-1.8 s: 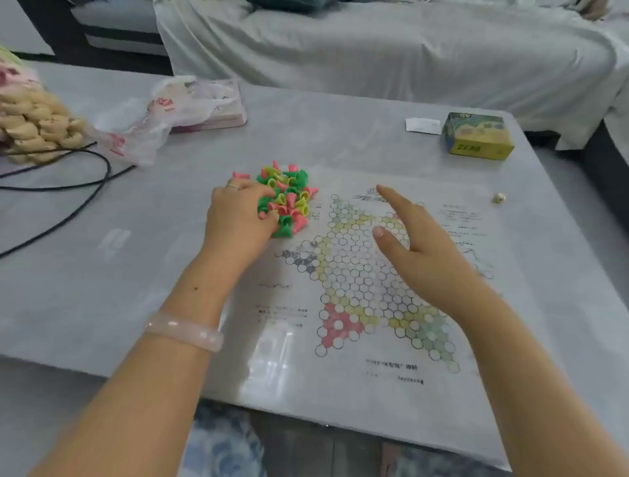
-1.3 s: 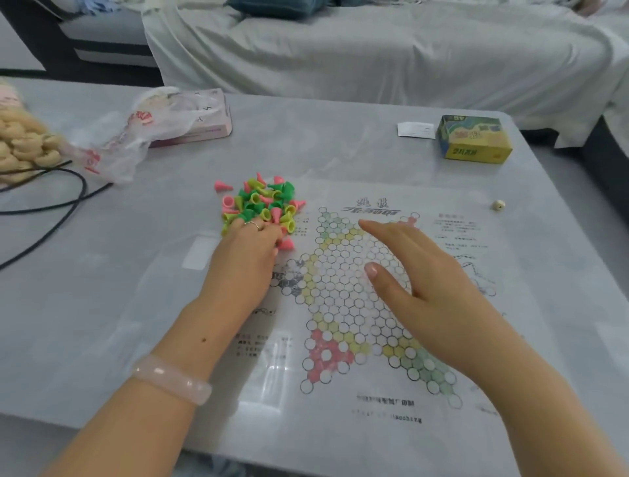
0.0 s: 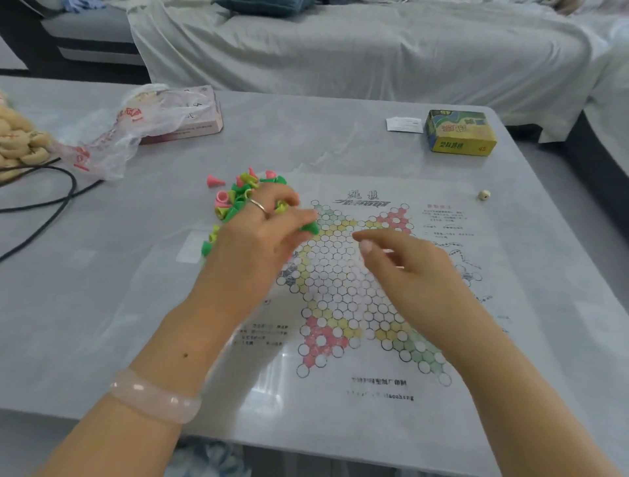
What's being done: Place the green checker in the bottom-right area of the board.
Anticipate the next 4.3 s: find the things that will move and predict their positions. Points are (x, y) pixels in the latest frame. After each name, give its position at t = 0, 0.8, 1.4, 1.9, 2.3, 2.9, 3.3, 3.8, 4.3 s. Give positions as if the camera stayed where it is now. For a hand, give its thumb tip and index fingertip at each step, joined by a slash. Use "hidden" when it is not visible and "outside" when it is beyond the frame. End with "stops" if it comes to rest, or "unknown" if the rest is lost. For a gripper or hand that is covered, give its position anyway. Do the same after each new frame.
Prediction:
green cone checker: hidden (428, 299) (450, 379) stops
green cone checker: (311, 228) (383, 294) (364, 311) (360, 307) (361, 292) (379, 291) (370, 258) (409, 268) (415, 266)
left hand: (317, 232)/(318, 214) (407, 324)/(409, 323) (363, 317)/(370, 306) (360, 310)/(364, 303) (356, 293)/(372, 281) (373, 290)/(369, 264) (234, 220)/(237, 201) (244, 214)/(244, 194) (238, 208)/(241, 199)
right hand: (365, 234)/(344, 232) (430, 290)/(409, 300) (450, 375)/(441, 376) (448, 384)/(439, 375) (451, 372)/(440, 342) (378, 292)/(370, 285) (376, 261)/(363, 252) (415, 274)/(401, 262) (421, 271)/(404, 258)

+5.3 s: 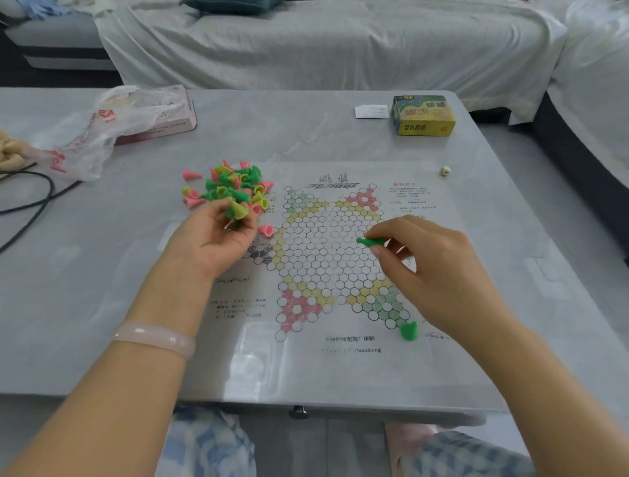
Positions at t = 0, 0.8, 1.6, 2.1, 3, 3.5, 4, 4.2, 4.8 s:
green cone checker: (371, 241) (389, 240) (407, 253) (407, 285) (404, 312) stops
green cone checker: hidden (241, 199) (317, 231) (341, 266) (337, 266) (376, 276) (381, 297) (387, 313) (390, 321)
yellow-green cone checker: (238, 209) (236, 237) (227, 261) (221, 276) stops
left hand: (240, 194)/(242, 189) (245, 193)/(255, 197) (313, 223)/(324, 221) (332, 265)/(349, 258) (331, 266)/(346, 259) (369, 276)/(358, 269) (330, 268)/(339, 253) stops
right hand: (375, 244)/(364, 236) (396, 244)/(385, 237) (409, 256)/(400, 253) (410, 285)/(405, 281) (410, 316)/(399, 310) (377, 283)/(373, 270) (384, 288)/(375, 288) (382, 298)/(373, 296) (384, 308)/(381, 307)

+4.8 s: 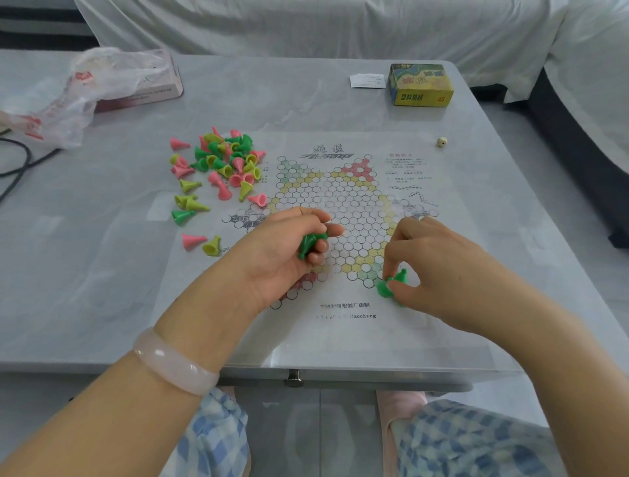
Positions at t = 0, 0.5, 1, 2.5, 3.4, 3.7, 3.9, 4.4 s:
green cone checker: (313, 240) (337, 231) (397, 230) (395, 262) stops
left hand: (323, 234)/(331, 221) (343, 216)/(343, 227) (363, 219)/(352, 238) (304, 209)/(307, 199) (239, 128)/(240, 122) (255, 140)/(243, 137) (246, 141)/(242, 144) (259, 98)/(263, 104)
right hand: (380, 274)/(376, 274) (370, 249)/(358, 219) (392, 240)/(391, 230) (402, 259)/(382, 259) (406, 219)/(379, 215) (410, 212)/(387, 206) (416, 213)/(392, 208) (408, 214)/(383, 210)

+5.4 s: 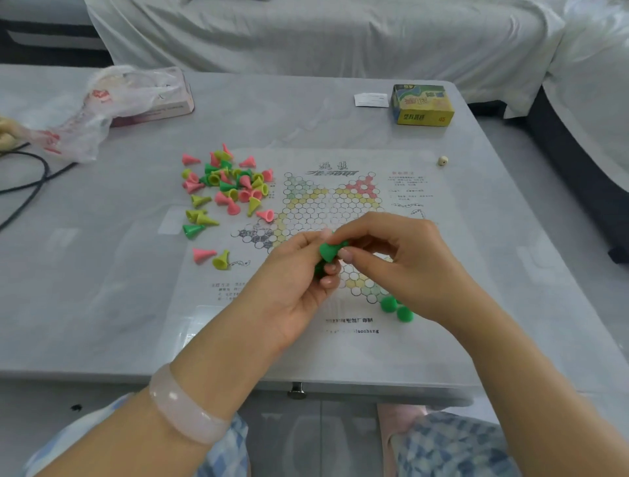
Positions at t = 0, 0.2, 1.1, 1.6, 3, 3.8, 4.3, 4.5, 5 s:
green cone checker: (331, 251) (375, 232) (380, 275) hidden (381, 275) stops
green cone checker: hidden (321, 226) (321, 251) (343, 258) (393, 265) (394, 270) stops
green cone checker: hidden hidden hidden (307, 260) (326, 259) (379, 260) (380, 279) (382, 284) (382, 287)
left hand: (334, 239)/(340, 237) (325, 222)/(331, 220) (324, 248)/(330, 241) (341, 250)/(348, 252) (346, 258)/(338, 253) (303, 268)/(326, 249) (349, 271)/(339, 259) (344, 268)/(340, 259) (331, 264)/(343, 255)
right hand: (340, 250)/(324, 237) (380, 230)/(371, 224) (381, 257)/(379, 258) (347, 264)/(340, 231) (404, 254)/(385, 255) (388, 247)/(375, 248) (384, 270)/(381, 270) (386, 269)/(378, 267) (385, 272)/(376, 272)

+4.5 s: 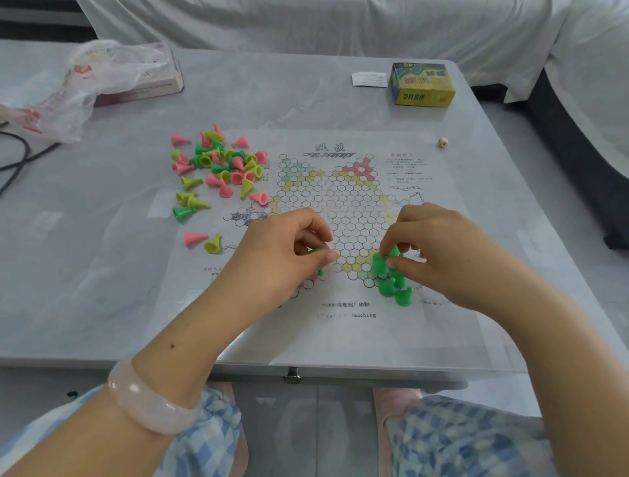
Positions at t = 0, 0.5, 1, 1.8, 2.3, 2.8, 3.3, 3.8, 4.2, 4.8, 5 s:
green cone checker: (319, 258) (326, 248) (327, 248) (328, 248) (344, 249) (361, 267) (367, 278) stops
left hand: (340, 252)/(337, 242) (327, 248)/(340, 237) (326, 248)/(340, 238) (325, 246)/(338, 237) (338, 237)/(322, 234) (329, 257)/(328, 217) (321, 273)/(328, 229) (321, 273)/(330, 228) (322, 264)/(331, 224) (192, 206)/(186, 195) (191, 213)/(184, 200)
right hand: (384, 252)/(375, 251) (383, 256)/(374, 256) (383, 255)/(375, 256) (386, 255)/(379, 260) (353, 256)/(356, 250) (370, 256)/(365, 256) (371, 259)/(369, 263) (372, 264)/(368, 268) (360, 264)/(366, 258) (360, 212)/(360, 227) (367, 209)/(364, 225)

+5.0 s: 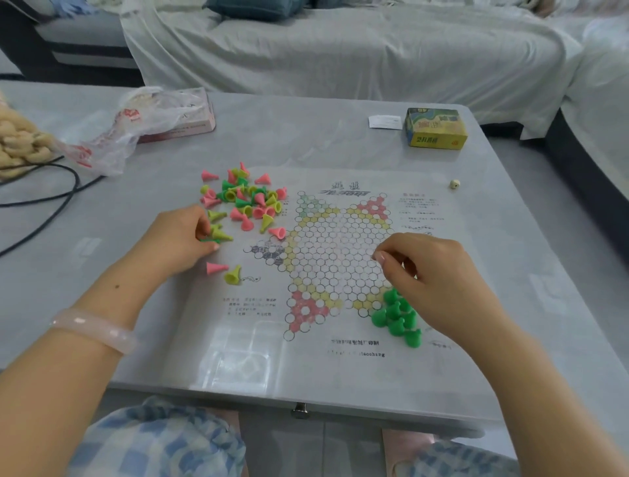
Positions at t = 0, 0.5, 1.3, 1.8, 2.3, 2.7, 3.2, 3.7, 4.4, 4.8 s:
green cone checker: hidden (228, 182) (222, 159) (340, 263) (335, 268) (366, 267) (361, 306) (360, 311) (356, 315) (356, 315)
green cone checker: (206, 239) hidden hidden (311, 273) (311, 279) (320, 280) (315, 280) (311, 279) (328, 292) (328, 278)
left hand: (214, 244)/(209, 232) (223, 185)/(230, 173) (233, 165)/(227, 154) (352, 263)/(357, 254) (351, 269)/(355, 260) (341, 277)/(334, 276) (334, 277)/(328, 279) (330, 277)/(325, 278) (340, 269)/(339, 265) (330, 257)/(331, 270)
right hand: (378, 251)/(375, 265) (379, 247)/(372, 258) (377, 246)/(372, 257) (353, 250)/(351, 250) (344, 254)/(348, 265) (380, 261)/(371, 262) (361, 288)/(358, 289) (358, 294)/(356, 295) (340, 292)/(334, 273) (333, 288)/(335, 281)

